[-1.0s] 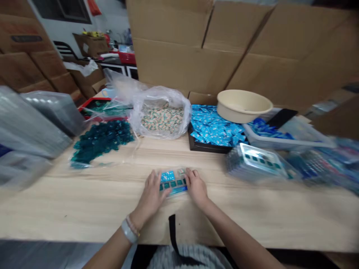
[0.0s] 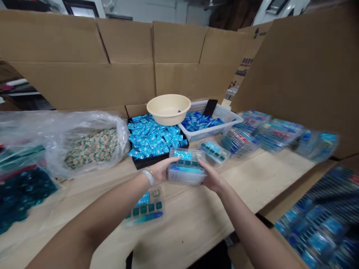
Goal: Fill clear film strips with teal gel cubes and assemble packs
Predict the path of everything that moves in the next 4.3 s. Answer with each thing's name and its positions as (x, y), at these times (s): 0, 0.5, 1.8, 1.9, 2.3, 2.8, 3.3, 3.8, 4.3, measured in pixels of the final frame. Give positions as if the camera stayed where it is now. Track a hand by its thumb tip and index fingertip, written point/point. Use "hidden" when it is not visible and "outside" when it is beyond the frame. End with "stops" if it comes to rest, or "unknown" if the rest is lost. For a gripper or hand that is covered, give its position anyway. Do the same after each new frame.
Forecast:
stack of filled blister packs: (187, 167) (157, 185) (188, 151) stops
clear tray with red packet and applicator: (242, 137) (242, 137) (242, 137) (242, 137) (242, 137) (244, 138) (246, 138) (253, 137) (249, 136)
left hand: (181, 160)/(186, 166) (147, 176)/(155, 179) unknown
right hand: (199, 162)/(192, 164) (177, 175)/(168, 173) (248, 134)/(250, 137) (247, 136)/(250, 139) (248, 140)/(251, 141) stops

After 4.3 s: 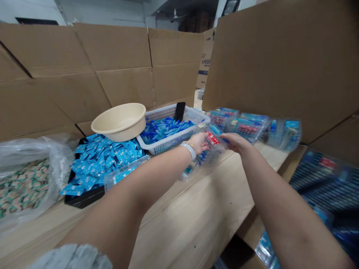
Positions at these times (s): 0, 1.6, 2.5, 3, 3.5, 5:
clear tray with red packet and applicator: (214, 139) outside outside outside hidden hidden
left hand: (209, 134)/(210, 134) outside outside outside unknown
right hand: (218, 137)/(219, 138) outside outside outside unknown

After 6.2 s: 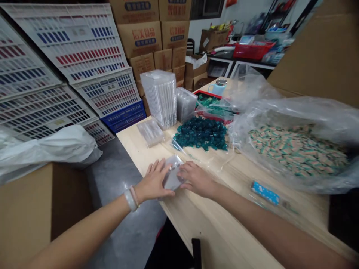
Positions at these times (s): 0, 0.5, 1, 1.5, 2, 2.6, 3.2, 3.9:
short stack of clear plastic lids: (172, 174) (167, 177) (168, 177) (164, 172) (167, 171) stops
clear film strip with pockets: hidden hidden hidden hidden (205, 223) (235, 250) stops
clear film strip with pockets: hidden hidden hidden hidden hidden (169, 173) (175, 171) (216, 196)
left hand: (172, 197)/(171, 166) (170, 192)/(171, 166) (172, 196)/(171, 166) (168, 190)/(171, 184) (169, 193)/(171, 173) (168, 189)/(170, 173) (169, 193)/(173, 180) (211, 149)/(208, 149)
right hand: (182, 188)/(178, 177) (179, 184)/(176, 179) (180, 184)/(177, 180) (179, 182)/(179, 182) (213, 241)/(216, 238) (175, 183)/(176, 182) (189, 195)/(187, 193) (220, 159)/(217, 160)

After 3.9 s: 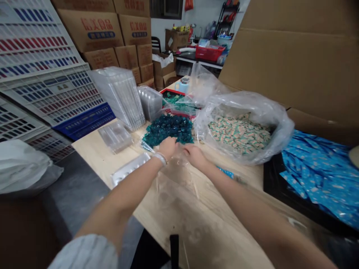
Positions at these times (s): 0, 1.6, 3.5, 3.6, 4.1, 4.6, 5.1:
teal gel cube: hidden (204, 188) (191, 182) (192, 181) (192, 186) (197, 181) (201, 188)
left hand: (177, 144)/(175, 145) (221, 194)/(216, 189) (183, 153)/(187, 152) (190, 174)/(193, 175) (191, 188)/(194, 186) (203, 183)/(200, 183) (190, 194)/(192, 190)
right hand: (186, 152)/(184, 153) (214, 196)/(210, 188) (194, 181)/(188, 179) (195, 182)/(188, 179) (198, 186)/(191, 186) (205, 184)/(205, 183) (204, 193)/(199, 189)

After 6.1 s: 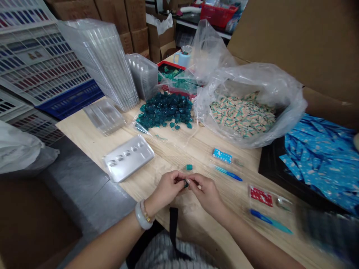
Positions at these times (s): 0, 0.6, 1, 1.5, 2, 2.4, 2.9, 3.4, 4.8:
teal gel cube: (186, 183) (182, 169) stops
teal gel cube: hidden hidden hidden (188, 127) (196, 159) (220, 209) (216, 203) hidden (217, 204)
teal gel cube: hidden hidden hidden hidden hidden hidden (197, 198) (214, 209) (209, 204)
left hand: (186, 181)/(190, 180) (173, 173)/(177, 164) (175, 164)/(178, 153) (179, 128)/(180, 128) (199, 156)/(199, 159) (225, 211)/(217, 215) (202, 204)/(206, 199) (221, 220)/(216, 209) (199, 168)/(200, 162)
right hand: (189, 181)/(184, 179) (184, 168)/(180, 170) (180, 165)/(177, 155) (188, 129)/(184, 127) (201, 159)/(200, 155) (219, 214)/(215, 208) (219, 204)/(214, 203) (224, 220)/(218, 214) (224, 187)/(217, 175)

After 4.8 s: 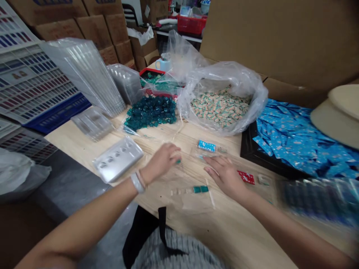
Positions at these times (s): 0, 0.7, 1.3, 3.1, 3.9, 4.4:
teal gel cube: hidden (173, 126) (169, 131) (180, 158) (184, 167) (187, 193)
small bunch of teal gel cubes: hidden (165, 125) (163, 136) (171, 166) (182, 178) (177, 190)
left hand: (182, 157)/(183, 152) (167, 126)/(169, 124) (169, 129)/(170, 130) (175, 165)/(180, 161) (181, 177)/(189, 181) (174, 191)/(182, 189)
right hand: (204, 170)/(199, 162) (176, 129)/(173, 127) (171, 135)/(171, 131) (182, 163)/(178, 158) (185, 170)/(185, 167) (191, 195)/(189, 195)

